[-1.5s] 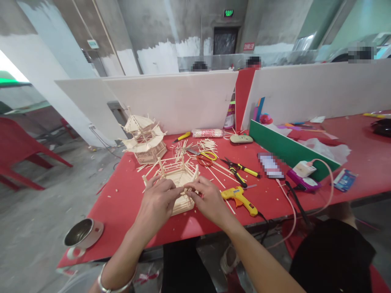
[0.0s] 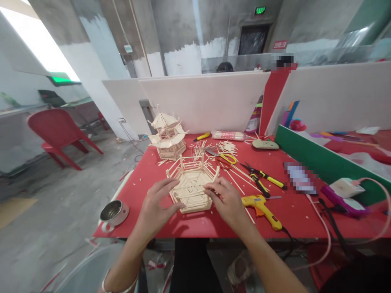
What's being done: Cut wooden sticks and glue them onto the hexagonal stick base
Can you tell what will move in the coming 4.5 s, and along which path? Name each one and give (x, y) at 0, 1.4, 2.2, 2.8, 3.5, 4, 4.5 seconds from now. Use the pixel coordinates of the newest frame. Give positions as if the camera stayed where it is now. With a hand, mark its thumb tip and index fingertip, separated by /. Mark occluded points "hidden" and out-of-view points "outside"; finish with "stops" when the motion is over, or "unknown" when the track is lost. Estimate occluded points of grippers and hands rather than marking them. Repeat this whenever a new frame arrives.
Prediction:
thin wooden stick: (194, 195) (185, 195) (186, 194) (190, 194) (189, 195) (191, 194) (192, 193)
left hand: (184, 201)/(181, 182) (177, 197)/(178, 192) stops
right hand: (207, 190)/(203, 189) (194, 194)/(193, 194) (194, 194)/(193, 192) (201, 191)/(201, 188) (201, 191)/(201, 190) (227, 193)/(229, 182) (256, 182)/(270, 173)

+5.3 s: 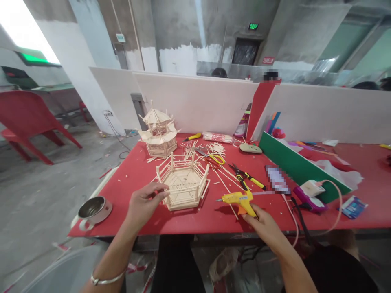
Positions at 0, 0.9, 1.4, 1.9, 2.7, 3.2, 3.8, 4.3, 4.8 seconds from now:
yellow hot glue gun: (242, 200) (226, 180) (212, 172) (207, 169) (209, 169) (210, 170) (213, 170) (214, 172) (225, 179)
left hand: (168, 192)/(168, 190) (175, 195)/(174, 185) (182, 192)/(182, 189) (183, 193)/(183, 190) (183, 193)/(183, 190) (182, 192)/(183, 190) (183, 190)/(185, 193) (183, 192)/(184, 192) (178, 192)/(179, 190)
right hand: (244, 213)/(242, 211) (216, 196)/(234, 193) (224, 181)/(227, 171) (222, 176)/(223, 170) (222, 175)/(221, 168) (222, 176)/(220, 167) (224, 177)/(221, 168) (224, 178)/(221, 170) (225, 190)/(229, 178)

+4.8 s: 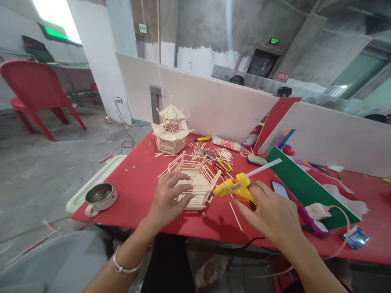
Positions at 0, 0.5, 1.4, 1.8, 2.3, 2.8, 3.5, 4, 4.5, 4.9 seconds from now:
yellow hot glue gun: (237, 186) (252, 212) (241, 214) (244, 208) (238, 207) stops
left hand: (192, 192)/(194, 189) (169, 190)/(171, 183) (167, 209)/(166, 202) (172, 210)/(170, 201) (173, 206)/(172, 202) (171, 209)/(174, 206) (163, 200)/(166, 195) (164, 198)/(165, 191) (162, 196)/(164, 190) (165, 196)/(167, 192)
right hand: (239, 198)/(245, 186) (252, 220)/(256, 224) (244, 229)/(239, 229) (251, 216)/(248, 217) (247, 216)/(251, 214) (222, 217)/(220, 209) (227, 211)/(227, 201) (234, 199)/(231, 195) (226, 191)/(225, 190) (226, 189)/(224, 191)

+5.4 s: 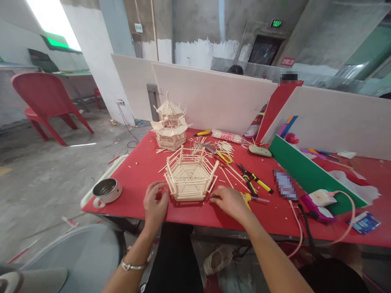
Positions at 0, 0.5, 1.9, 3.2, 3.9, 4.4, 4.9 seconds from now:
left hand: (165, 189)/(167, 186) (165, 189)/(167, 186) (153, 178)/(160, 174) (157, 193)/(161, 188) (212, 205)/(213, 202) (228, 219)/(234, 221) (231, 210)/(231, 204)
right hand: (212, 198)/(211, 198) (209, 205)/(209, 208) (207, 210)/(209, 187) (208, 217)/(210, 195) (243, 179)/(239, 178) (242, 180)/(241, 177) (253, 200)/(243, 196)

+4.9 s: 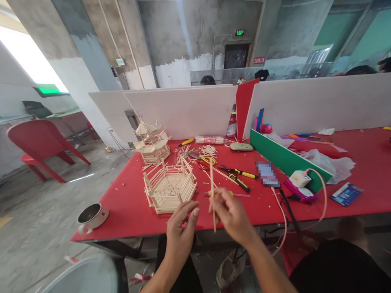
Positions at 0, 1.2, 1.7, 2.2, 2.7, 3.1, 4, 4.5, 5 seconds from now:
black and yellow cutting pliers: (235, 174) (235, 174) (235, 174) (235, 174) (235, 174) (235, 174) (235, 174) (235, 174) (240, 164)
thin wooden stick: (213, 194) (170, 199) (170, 198) (170, 196) (169, 196) (169, 196) (199, 216) (213, 200) (210, 181)
left hand: (197, 211)/(200, 205) (146, 198)/(148, 191) (149, 196)/(150, 190) (149, 196)/(149, 190) (148, 196)/(149, 190) (148, 195)/(150, 190) (190, 219)/(195, 216) (202, 211)/(204, 214) (202, 194)/(203, 195)
right hand: (212, 197)/(208, 196) (192, 206)/(191, 202) (190, 201)/(189, 199) (182, 198)/(188, 198) (181, 197)/(188, 198) (181, 197)/(188, 198) (202, 216)/(207, 217) (241, 183)/(244, 177) (241, 171)/(244, 168)

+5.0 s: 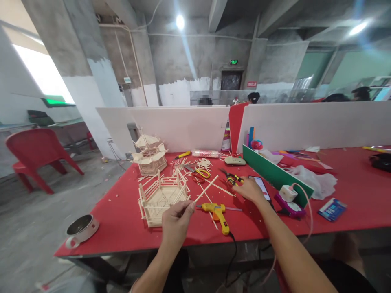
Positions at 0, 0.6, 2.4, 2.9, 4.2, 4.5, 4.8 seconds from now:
black and yellow cutting pliers: (233, 178) (212, 211) (218, 187) (225, 197) stops
thin wooden stick: (203, 193) (198, 183) (198, 182) (194, 209) (158, 208) stops
left hand: (195, 205)/(196, 206) (195, 186)/(196, 187) (197, 186)/(201, 184) (184, 211)/(193, 209) (151, 206)/(152, 213) stops
right hand: (234, 185)/(237, 182) (216, 243)/(206, 211) (222, 203)/(223, 191) (198, 208)/(196, 200) (166, 209)/(168, 204) (166, 208)/(168, 207) (166, 208)/(167, 203)

